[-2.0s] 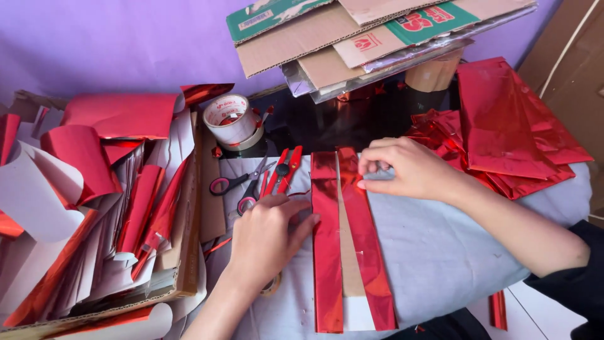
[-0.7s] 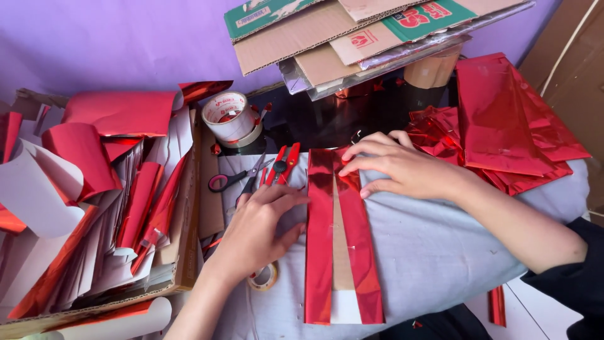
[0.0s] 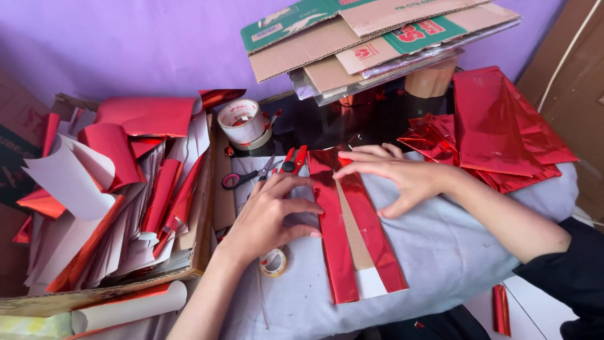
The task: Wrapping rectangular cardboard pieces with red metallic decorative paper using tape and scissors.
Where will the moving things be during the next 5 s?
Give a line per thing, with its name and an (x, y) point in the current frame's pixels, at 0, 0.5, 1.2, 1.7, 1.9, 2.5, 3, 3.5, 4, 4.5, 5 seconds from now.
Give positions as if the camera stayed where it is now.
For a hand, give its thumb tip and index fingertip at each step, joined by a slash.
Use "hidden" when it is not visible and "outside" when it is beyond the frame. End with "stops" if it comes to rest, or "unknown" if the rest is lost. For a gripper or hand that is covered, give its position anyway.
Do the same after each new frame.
cardboard piece wrapped in red foil paper: (353, 225) (351, 225) (314, 146) (280, 118) (266, 96) (327, 199) (328, 188) (331, 218) (340, 219) (325, 167) (342, 149)
left hand: (319, 239)/(319, 214) (308, 240)/(315, 199) (298, 186)/(299, 179) (279, 166)/(283, 160) (298, 181)/(287, 161) (281, 172)/(285, 154) (280, 150)/(276, 139) (283, 156)/(285, 145) (286, 175)/(306, 162) (247, 140)/(254, 124) (252, 190)/(241, 179)
right hand: (382, 220)/(346, 179) (400, 277)/(378, 259) (330, 79)/(314, 85) (345, 144)/(349, 141) (343, 144)/(349, 144) (351, 146)/(339, 128) (338, 126)/(332, 114) (336, 139)/(329, 135) (344, 142)/(333, 153) (331, 146)/(322, 124) (347, 136)/(330, 79)

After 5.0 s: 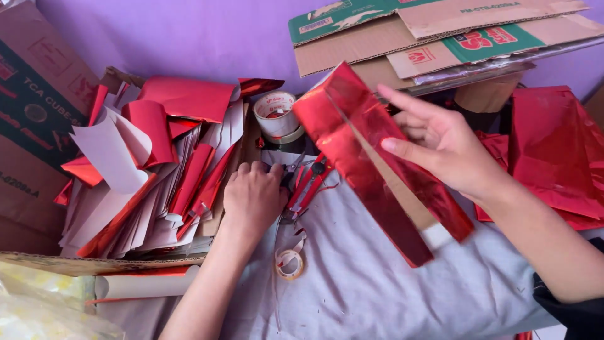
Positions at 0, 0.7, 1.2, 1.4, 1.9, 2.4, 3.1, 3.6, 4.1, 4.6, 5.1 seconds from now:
cardboard piece wrapped in red foil paper: (379, 162) (380, 204) (386, 149) (334, 92) (449, 71) (439, 83) (416, 115) (420, 115) (420, 117) (423, 120) (429, 126)
black and pink scissors: (288, 174) (276, 144) (287, 159) (240, 142) (280, 168) (303, 185) (293, 186) (292, 187) (290, 180) (298, 184) (320, 192)
left hand: (278, 187)/(269, 175) (260, 161)/(257, 141) (321, 179)/(309, 161) (287, 141)/(266, 135) (284, 209)/(267, 163) (281, 209)/(286, 171) (270, 202)/(281, 168) (266, 191)/(274, 184) (278, 177)/(288, 167) (286, 186)/(288, 171) (306, 211)/(309, 188)
right hand: (388, 150)/(378, 87) (365, 196)/(351, 193) (391, 157)/(389, 135) (379, 174)/(386, 188) (407, 120)/(393, 124) (399, 129)/(394, 142) (379, 164)/(379, 150) (370, 168)/(374, 155) (365, 171)/(368, 157) (369, 173)/(367, 167) (374, 171)/(368, 169)

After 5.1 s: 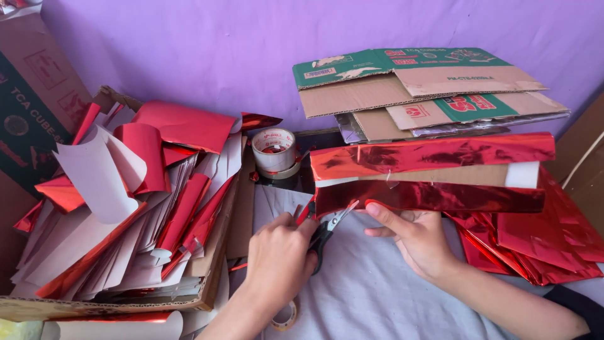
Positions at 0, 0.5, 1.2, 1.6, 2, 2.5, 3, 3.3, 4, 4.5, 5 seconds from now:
cardboard piece wrapped in red foil paper: (431, 175) (436, 187) (431, 196) (429, 196) (427, 196) (424, 197) (445, 148) (432, 134) (443, 121) (432, 112) (431, 116)
black and pink scissors: (324, 233) (337, 242) (340, 244) (339, 244) (339, 246) (337, 245) (340, 254) (309, 223) (310, 230) (312, 236) (314, 237)
small square foil paper offcut with white back: hidden hidden hidden hidden hidden hidden (328, 231) (295, 201) (306, 212) (310, 220) (311, 221)
left hand: (307, 252)/(311, 227) (339, 254)/(322, 250) (355, 257)/(334, 262) (352, 258)/(337, 262) (349, 263)/(344, 260) (346, 261)/(339, 263) (317, 270)/(316, 248) (287, 249)/(297, 212) (303, 260)/(315, 230) (313, 261)/(322, 246) (314, 263)/(322, 246)
right hand: (378, 214)/(371, 211) (370, 221)/(370, 195) (365, 232)/(364, 206) (364, 234)/(361, 211) (362, 234)/(358, 209) (359, 238)/(354, 214) (396, 194)/(396, 202) (412, 178)/(418, 176) (415, 181)/(416, 173) (409, 173)/(400, 146) (405, 179)/(398, 147)

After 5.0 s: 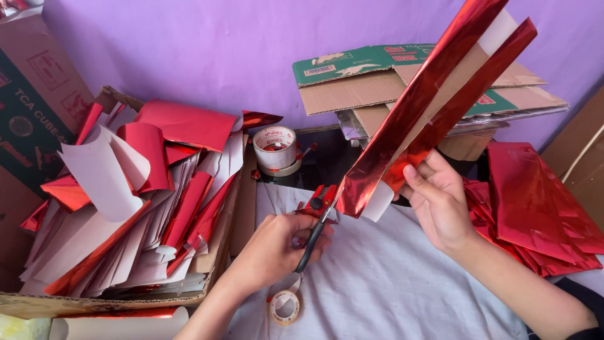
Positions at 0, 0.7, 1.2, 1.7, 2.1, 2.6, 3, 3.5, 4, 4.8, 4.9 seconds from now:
cardboard piece wrapped in red foil paper: (434, 109) (426, 110) (415, 112) (403, 114) (398, 118) (395, 118) (379, 128) (373, 129) (392, 131) (386, 149) (374, 159)
black and pink scissors: (317, 230) (315, 230) (317, 231) (317, 231) (319, 232) (318, 233) (318, 231) (320, 235) (315, 223) (296, 184) (295, 186)
small square foil paper offcut with white back: (314, 214) (311, 213) hidden hidden hidden hidden hidden hidden (301, 197) (308, 192) (311, 194)
left hand: (317, 256)/(325, 239) (314, 255)/(325, 233) (322, 255)/(325, 241) (314, 258)/(321, 247) (314, 254)/(314, 247) (321, 257)/(315, 239) (311, 253)/(314, 230) (319, 257)/(313, 246) (297, 233)/(306, 214) (284, 194)/(300, 152) (287, 202)/(302, 157)
right hand: (408, 172)/(401, 140) (406, 174)/(398, 144) (401, 178)/(392, 149) (399, 181)/(388, 153) (398, 182)/(386, 157) (395, 184)/(384, 158) (391, 187)/(380, 173) (390, 188)/(380, 174) (405, 171)/(394, 155) (389, 191)/(382, 172) (385, 200)/(391, 154)

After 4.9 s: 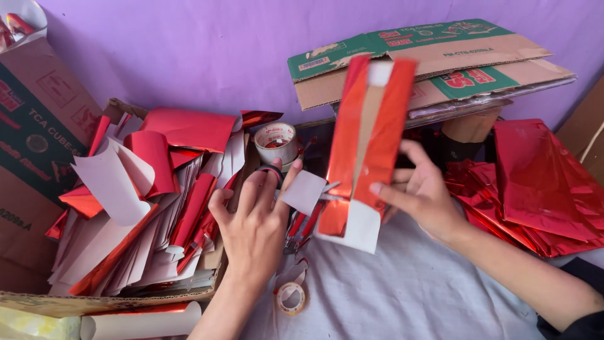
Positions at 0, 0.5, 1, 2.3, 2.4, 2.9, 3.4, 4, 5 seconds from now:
cardboard piece wrapped in red foil paper: (366, 153) (368, 142) (366, 150) (364, 149) (363, 153) (359, 157) (345, 161) (370, 156) (348, 231)
black and pink scissors: (288, 185) (302, 193) (307, 197) (320, 215) (320, 215) (321, 216) (322, 221) (291, 194) (308, 191)
small square foil paper offcut with white back: (303, 192) (306, 197) (314, 203) (318, 246) stops
left hand: (282, 201)/(291, 157) (287, 205)/(293, 178) (296, 211)/(306, 167) (308, 215)/(317, 173) (308, 215)/(316, 173) (305, 214)/(312, 175) (309, 217)/(313, 185) (290, 217)/(269, 204) (334, 234)/(335, 228)
right hand: (378, 192)/(384, 147) (383, 187)/(361, 179) (363, 216)/(366, 190) (364, 230)/(365, 225) (366, 229)/(367, 223) (363, 232)/(366, 226) (361, 241)/(362, 238) (383, 189)/(365, 168) (366, 224)/(357, 199)

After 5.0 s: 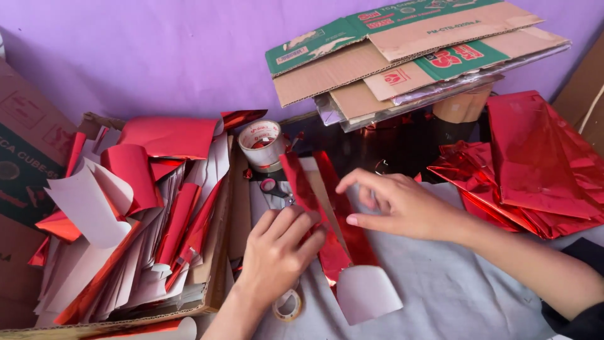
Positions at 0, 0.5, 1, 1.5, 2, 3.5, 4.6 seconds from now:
cardboard piece wrapped in red foil paper: (335, 231) (340, 210) (340, 208) (340, 210) (340, 211) (345, 191) (340, 194)
left hand: (320, 237)/(320, 231) (306, 260)/(319, 250) (302, 261)/(311, 247) (300, 267)/(313, 264) (294, 289)/(310, 281) (321, 239)/(317, 216) (316, 229)/(318, 228)
right hand: (354, 221)/(343, 196) (377, 246)/(350, 197) (373, 248)/(352, 199) (370, 258)/(354, 197) (373, 273)/(354, 194) (370, 265)/(360, 222) (358, 245)/(353, 220)

